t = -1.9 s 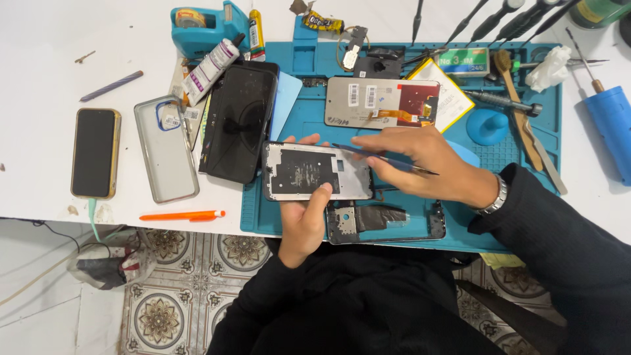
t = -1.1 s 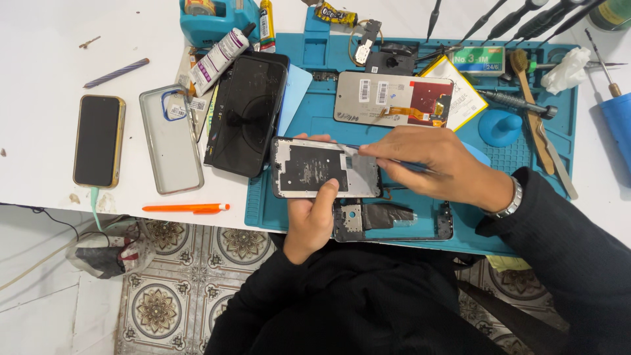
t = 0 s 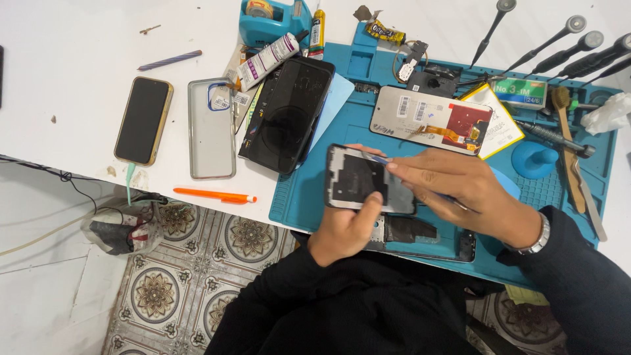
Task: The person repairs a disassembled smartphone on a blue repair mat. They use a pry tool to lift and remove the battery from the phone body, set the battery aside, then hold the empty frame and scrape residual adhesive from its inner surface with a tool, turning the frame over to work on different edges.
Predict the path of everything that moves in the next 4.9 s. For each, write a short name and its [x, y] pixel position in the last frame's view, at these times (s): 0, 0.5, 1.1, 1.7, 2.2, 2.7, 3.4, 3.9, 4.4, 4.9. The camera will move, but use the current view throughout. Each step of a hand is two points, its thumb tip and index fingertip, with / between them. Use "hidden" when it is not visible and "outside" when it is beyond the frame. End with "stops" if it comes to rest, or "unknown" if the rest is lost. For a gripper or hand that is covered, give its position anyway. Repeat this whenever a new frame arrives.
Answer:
phone mid-frame with black and silver inner plate: [370, 181] [370, 178] [357, 178] [366, 187] [364, 181] [363, 175] [355, 178] [343, 186] [377, 222] [374, 211]
blue-handled craft knife: [419, 184] [423, 178] [442, 177] [430, 184] [433, 180] [438, 176] [432, 174] [439, 169] [442, 177] [442, 168]
left hand: [375, 196]/[369, 153] [375, 192]/[374, 157] [368, 182]/[353, 146] [399, 228]/[353, 153] [408, 210]/[358, 147] [414, 210]/[361, 141] [408, 210]/[361, 136] [406, 217]/[378, 161] [419, 258]/[382, 176] [414, 242]/[377, 162]
right hand: [412, 191]/[391, 165] [417, 189]/[396, 160] [429, 187]/[407, 162] [417, 194]/[398, 167] [413, 189]/[395, 161] [417, 182]/[396, 158] [414, 179]/[393, 157] [412, 164]/[396, 149] [418, 173]/[411, 181] [421, 166]/[404, 136]

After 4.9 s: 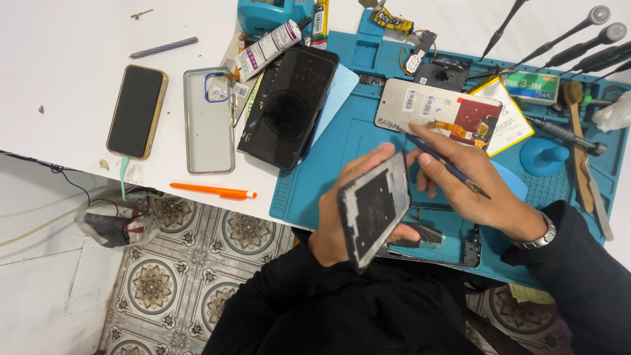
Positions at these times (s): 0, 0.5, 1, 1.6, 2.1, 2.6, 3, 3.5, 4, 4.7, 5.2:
phone mid-frame with black and silver inner plate: [376, 207] [352, 196] [338, 197] [340, 196] [339, 197] [336, 195] [336, 194] [338, 187] [352, 195] [339, 209] [328, 222]
blue-handled craft knife: [446, 164] [441, 164] [445, 169] [443, 171] [444, 173] [444, 174] [442, 173] [442, 171] [434, 180] [435, 181] [504, 177]
left hand: [416, 239]/[380, 157] [401, 223]/[365, 151] [391, 225]/[351, 147] [393, 226]/[356, 146] [393, 228]/[357, 146] [389, 225]/[353, 144] [386, 225]/[348, 144] [387, 219]/[343, 141] [399, 227]/[359, 147] [390, 246]/[344, 161] [383, 248]/[321, 177]
right hand: [424, 161]/[407, 130] [416, 160]/[398, 138] [416, 167]/[397, 144] [415, 170]/[396, 147] [416, 171]/[396, 148] [415, 171]/[396, 145] [414, 172]/[395, 147] [415, 167]/[396, 144] [409, 176]/[392, 148] [404, 175]/[383, 148] [438, 183]/[418, 192]

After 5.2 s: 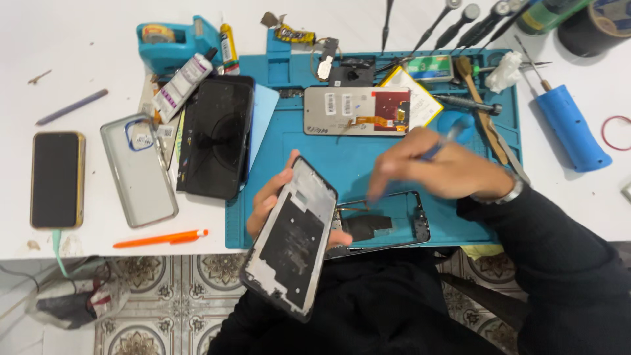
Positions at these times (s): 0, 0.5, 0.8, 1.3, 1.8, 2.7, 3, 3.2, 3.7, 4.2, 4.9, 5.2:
phone mid-frame with black and silver inner plate: [293, 237] [287, 219] [295, 207] [310, 181] [312, 177] [324, 189] [327, 188] [323, 192] [320, 201] [311, 210] [327, 225] [324, 223]
blue-handled craft knife: [434, 150] [432, 126] [430, 112] stops
black screwdriver with blue cap: [506, 25] [506, 25] [500, 24] [522, 26] [543, 16] [412, 164] [404, 171] [407, 170] [409, 162] [415, 154] [407, 161] [407, 161]
left hand: [353, 245]/[272, 195] [335, 251]/[285, 170] [341, 243]/[295, 164] [350, 219]/[314, 154] [357, 215]/[311, 144] [372, 207]/[317, 149] [371, 200]/[318, 151] [365, 202]/[313, 158] [366, 209]/[313, 162] [357, 225]/[306, 170] [371, 242]/[332, 178] [369, 243]/[327, 177]
right hand: [385, 170]/[371, 183] [471, 103]/[509, 111] [484, 39]/[492, 39] [488, 26]/[494, 28] [523, 13]/[521, 13] [396, 144]/[389, 133] [385, 153]/[376, 144] [379, 153]/[367, 146] [375, 152]/[361, 142] [384, 139]/[367, 137] [389, 145]/[375, 158] [392, 142]/[376, 156]

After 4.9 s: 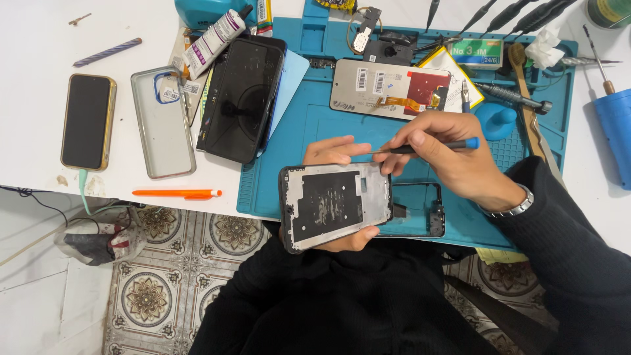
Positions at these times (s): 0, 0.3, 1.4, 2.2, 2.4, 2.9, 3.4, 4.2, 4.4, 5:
phone mid-frame with black and silver inner plate: [336, 205] [334, 203] [358, 189] [360, 197] [358, 195] [362, 197] [350, 192] [339, 189] [338, 189] [349, 176]
black screwdriver with blue cap: [429, 147] [431, 146] [437, 151] [446, 144] [446, 146] [441, 150] [447, 146] [428, 167] [427, 166] [425, 157]
left hand: [378, 229]/[349, 158] [376, 230]/[345, 156] [382, 237]/[370, 162] [389, 239]/[367, 163] [388, 237]/[364, 158] [388, 246]/[369, 165] [380, 233]/[349, 154] [379, 219]/[353, 147] [380, 217]/[349, 145] [382, 219]/[341, 140]
right hand: [414, 133]/[397, 145] [418, 130]/[399, 143] [417, 143]/[398, 148] [428, 132]/[406, 144] [426, 133]/[406, 144] [422, 141]/[402, 151] [426, 137]/[407, 143] [397, 167]/[387, 158] [397, 165]/[388, 156] [394, 156]/[386, 146]

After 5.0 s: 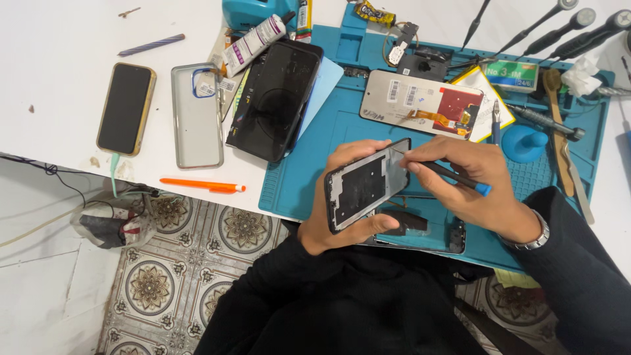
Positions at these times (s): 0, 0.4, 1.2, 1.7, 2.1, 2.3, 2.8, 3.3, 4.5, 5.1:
phone mid-frame with black and silver inner plate: [368, 184] [367, 180] [364, 179] [366, 181] [369, 182] [368, 181] [359, 175] [356, 176] [357, 176] [370, 177]
black screwdriver with blue cap: [446, 173] [432, 172] [418, 180] [398, 183] [424, 167] [439, 160] [435, 146] [428, 145] [438, 145] [425, 158]
left hand: [397, 231]/[364, 148] [359, 244]/[335, 142] [356, 223]/[346, 141] [375, 228]/[341, 136] [386, 227]/[342, 135] [383, 224]/[339, 139] [361, 217]/[326, 138] [355, 207]/[322, 138] [360, 214]/[325, 140] [367, 227]/[334, 141]
right hand: [414, 169]/[407, 159] [419, 169]/[397, 150] [401, 166]/[385, 163] [379, 167]/[374, 169] [396, 158]/[374, 172] [411, 151]/[390, 168] [418, 139]/[400, 157] [401, 141]/[379, 143] [413, 138]/[395, 137] [417, 159]/[389, 151]

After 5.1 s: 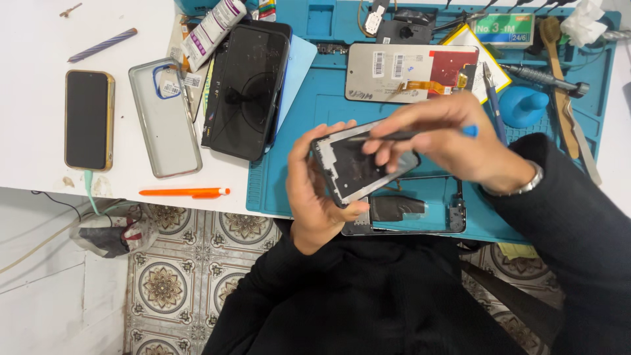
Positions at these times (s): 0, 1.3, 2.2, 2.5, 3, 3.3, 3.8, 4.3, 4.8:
phone mid-frame with black and silver inner plate: [363, 162] [366, 178] [385, 157] [387, 147] [384, 145] stops
black screwdriver with blue cap: [419, 134] [389, 146] [409, 169] [400, 167] [396, 167] [394, 169] [394, 168] stops
left hand: [365, 215]/[321, 126] [355, 218]/[328, 130] [382, 221]/[345, 122] [377, 205]/[345, 117] [370, 206]/[344, 118] stops
right hand: [410, 137]/[379, 131] [382, 147]/[349, 139] [383, 171]/[365, 148] [379, 168]/[360, 139] [375, 165]/[356, 137] [374, 167]/[355, 139] [372, 166]/[354, 139] [374, 160]/[356, 134] [374, 161]/[356, 134]

